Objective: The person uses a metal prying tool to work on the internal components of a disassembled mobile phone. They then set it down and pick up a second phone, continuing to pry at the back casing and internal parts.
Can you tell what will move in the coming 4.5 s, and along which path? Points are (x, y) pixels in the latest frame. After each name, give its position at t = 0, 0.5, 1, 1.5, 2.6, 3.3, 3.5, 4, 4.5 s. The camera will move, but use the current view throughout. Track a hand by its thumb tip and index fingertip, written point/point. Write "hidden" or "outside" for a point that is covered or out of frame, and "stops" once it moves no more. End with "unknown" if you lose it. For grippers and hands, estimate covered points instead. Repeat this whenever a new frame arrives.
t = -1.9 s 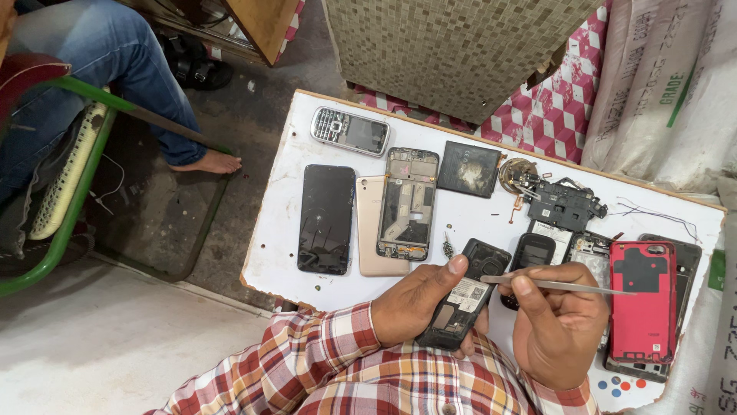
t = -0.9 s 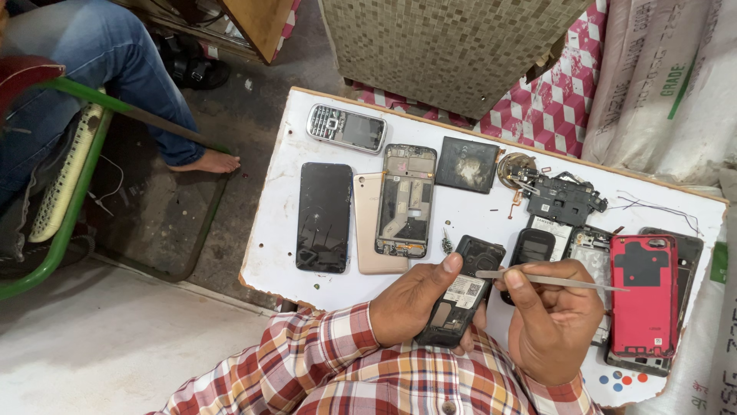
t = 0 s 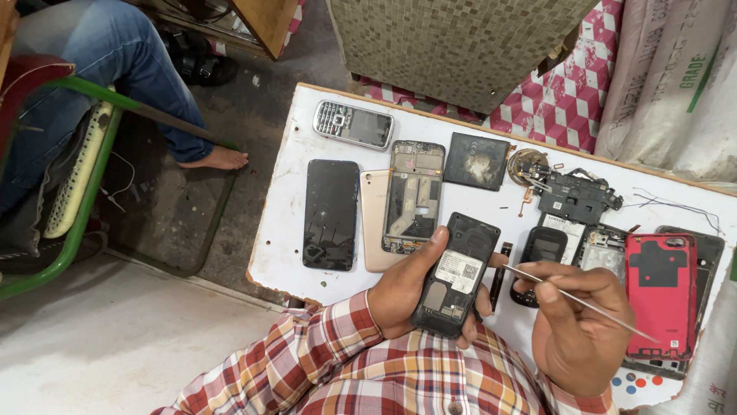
black phone without back cover, with white label: (457, 274) (462, 276) (467, 285) (471, 285) (475, 280) (469, 288) (469, 287) (473, 289) (468, 296)
thin metal prying tool: (578, 301) (566, 269) (555, 259) (596, 331) (540, 334) (547, 350) (535, 356) (505, 358) (500, 374)
left hand: (439, 226)/(500, 260) (448, 231)/(489, 261) (465, 258)/(490, 253) (477, 282)/(491, 258) (478, 291)/(489, 225) (455, 247)/(501, 240) (446, 243)/(497, 258) (436, 248)/(485, 280) (444, 248)/(477, 289)
right hand: (548, 288)/(560, 286) (549, 293)/(576, 246) (549, 294)/(543, 275) (645, 354)/(603, 340) (515, 314)/(534, 301) (515, 344)/(528, 326) (510, 349)/(523, 343) (477, 351)/(492, 346) (478, 365)/(489, 358)

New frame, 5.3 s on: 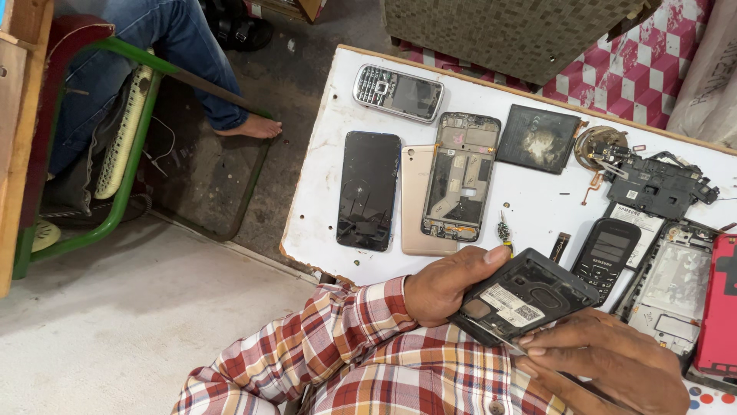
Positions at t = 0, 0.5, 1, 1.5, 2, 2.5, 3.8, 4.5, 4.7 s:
black phone without back cover, with white label: (519, 301) (521, 302) (524, 302) (523, 301) (522, 301) (508, 261) (516, 261) (506, 251) (506, 255)
thin metal prying tool: (557, 372) (560, 370) (560, 369) (561, 369) (556, 373) (536, 357) (549, 356) (568, 354) (556, 354)
left hand: (499, 249)/(519, 303) (501, 249)/(510, 311) (503, 250)/(514, 311) (507, 249)/(513, 312) (502, 251)/(524, 301) (469, 210)/(537, 240) (482, 230)/(536, 250) (467, 218)/(527, 234) (468, 210)/(532, 244)
right hand: (528, 372)/(534, 353) (531, 364)/(538, 354) (531, 362)/(538, 353) (529, 364)/(538, 352) (525, 367)/(535, 356) (513, 343)/(525, 337) (520, 336)/(537, 336) (539, 337)/(557, 334) (526, 340)/(543, 330)

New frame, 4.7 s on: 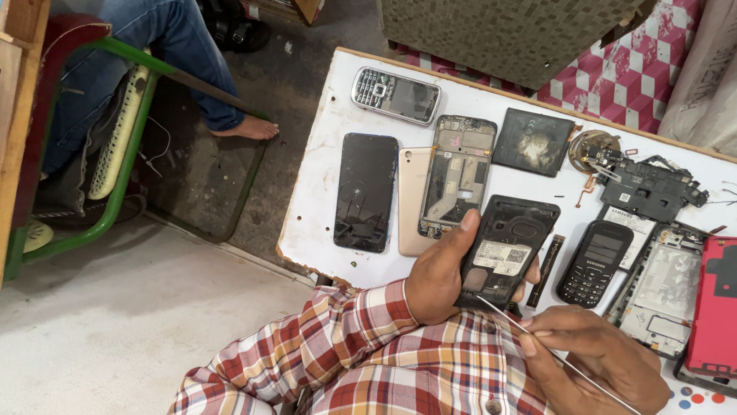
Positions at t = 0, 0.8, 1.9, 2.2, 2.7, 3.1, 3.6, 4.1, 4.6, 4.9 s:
black phone without back cover, with white label: (504, 255) (510, 263) (523, 281) (514, 256) (526, 232) (529, 231) (532, 232) (533, 232) (522, 234) (525, 238)
thin metal prying tool: (555, 354) (546, 360) (563, 345) (559, 328) (594, 320) (571, 349) (565, 350) (573, 343) (590, 339) (574, 343)
left hand: (467, 210)/(530, 244) (479, 214)/(526, 253) (497, 238)/(528, 281) (479, 213)/(524, 246) (484, 190)/(550, 220) (492, 208)/(559, 203) (494, 218)/(560, 207) (493, 216)/(555, 208) (486, 187)/(559, 205) (491, 186)/(560, 216)
right hand: (525, 340)/(542, 330) (517, 342)/(530, 338) (537, 340)/(540, 331) (540, 324)/(547, 323) (574, 311)/(581, 312) (542, 329)/(559, 324) (536, 327)/(553, 323) (548, 322)/(560, 320) (566, 323)/(580, 320) (549, 327)/(562, 321)

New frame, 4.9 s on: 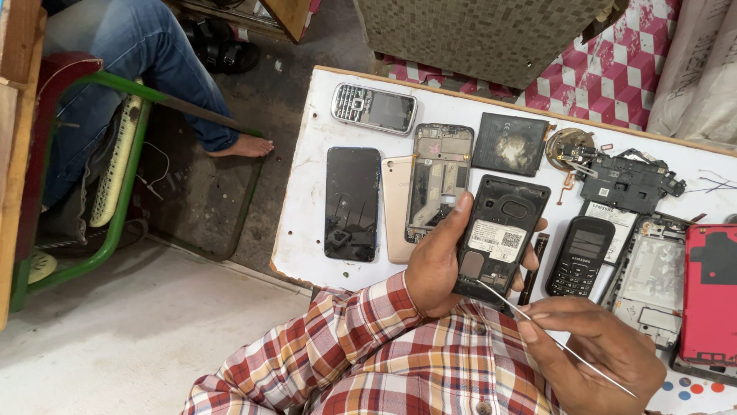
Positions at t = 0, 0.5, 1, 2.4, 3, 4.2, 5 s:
black phone without back cover, with white label: (499, 239) (509, 254) (516, 263) (518, 266) (516, 260) (502, 240) (513, 249)
thin metal prying tool: (554, 339) (558, 341) (561, 333) (563, 330) (557, 319) (554, 311) (547, 307)
left hand: (462, 190)/(531, 215) (473, 210)/(533, 235) (484, 223)/(517, 266) (491, 223)/(519, 271) (487, 217)/(523, 258) (462, 200)/(529, 220) (479, 212)/(522, 244)
right hand: (531, 324)/(542, 317) (532, 329)/(539, 324) (538, 325)/(543, 318) (539, 323)/(541, 320) (538, 317)/(535, 312) (539, 307)/(537, 301) (537, 306)/(532, 303)

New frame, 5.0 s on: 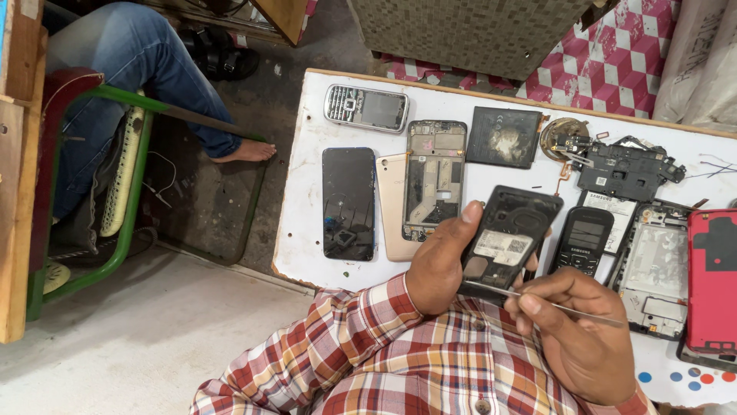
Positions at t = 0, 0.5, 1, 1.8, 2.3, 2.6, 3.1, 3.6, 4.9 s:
black phone without back cover, with white label: (506, 244) (498, 235) (508, 250) (502, 245) (492, 243) (493, 248) (498, 270) (499, 278) (505, 267)
thin metal prying tool: (544, 302) (557, 302) (554, 311) (551, 312) (560, 323) (547, 349) (524, 358) (544, 341) (550, 321)
left hand: (469, 208)/(515, 239) (457, 197)/(524, 215) (473, 213)/(513, 250) (463, 198)/(533, 229) (458, 195)/(523, 212) (464, 201)/(521, 233) (471, 219)/(510, 261) (461, 238)/(500, 275) (467, 235)/(503, 268)
right hand: (533, 301)/(529, 298) (544, 298)/(540, 293) (538, 307)/(536, 301) (534, 307)/(533, 300) (542, 315)/(545, 312) (516, 331)/(530, 320) (499, 337)/(509, 334) (517, 332)/(519, 319) (522, 315)/(517, 305)

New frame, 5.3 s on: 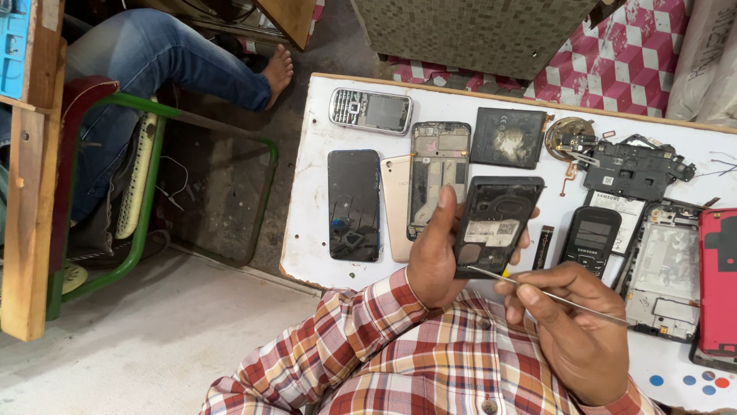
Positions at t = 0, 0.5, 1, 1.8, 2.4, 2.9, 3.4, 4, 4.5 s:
black phone without back cover, with white label: (495, 228) (491, 221) (495, 222) (485, 220) (487, 223) (482, 222) (461, 236) (268, 184) (253, 186)
thin metal prying tool: (549, 295) (554, 311) (547, 325) (545, 334) (543, 334) (539, 335) (608, 310) hidden hidden
left hand: (440, 188)/(522, 202) (437, 193)/(521, 203) (444, 214)/(518, 196) (436, 224)/(512, 193) (439, 233)/(512, 201) (436, 224)/(508, 204) (411, 194)/(504, 211) (224, 178)/(278, 148) (221, 163)/(271, 168)
right hand: (532, 292)/(526, 286) (533, 301)/(538, 292) (521, 311)/(525, 297) (514, 314)/(520, 303) (513, 313)/(520, 304) (509, 315)/(516, 304) (598, 290)/(586, 271) (710, 309)/(702, 292) outside/(731, 267)

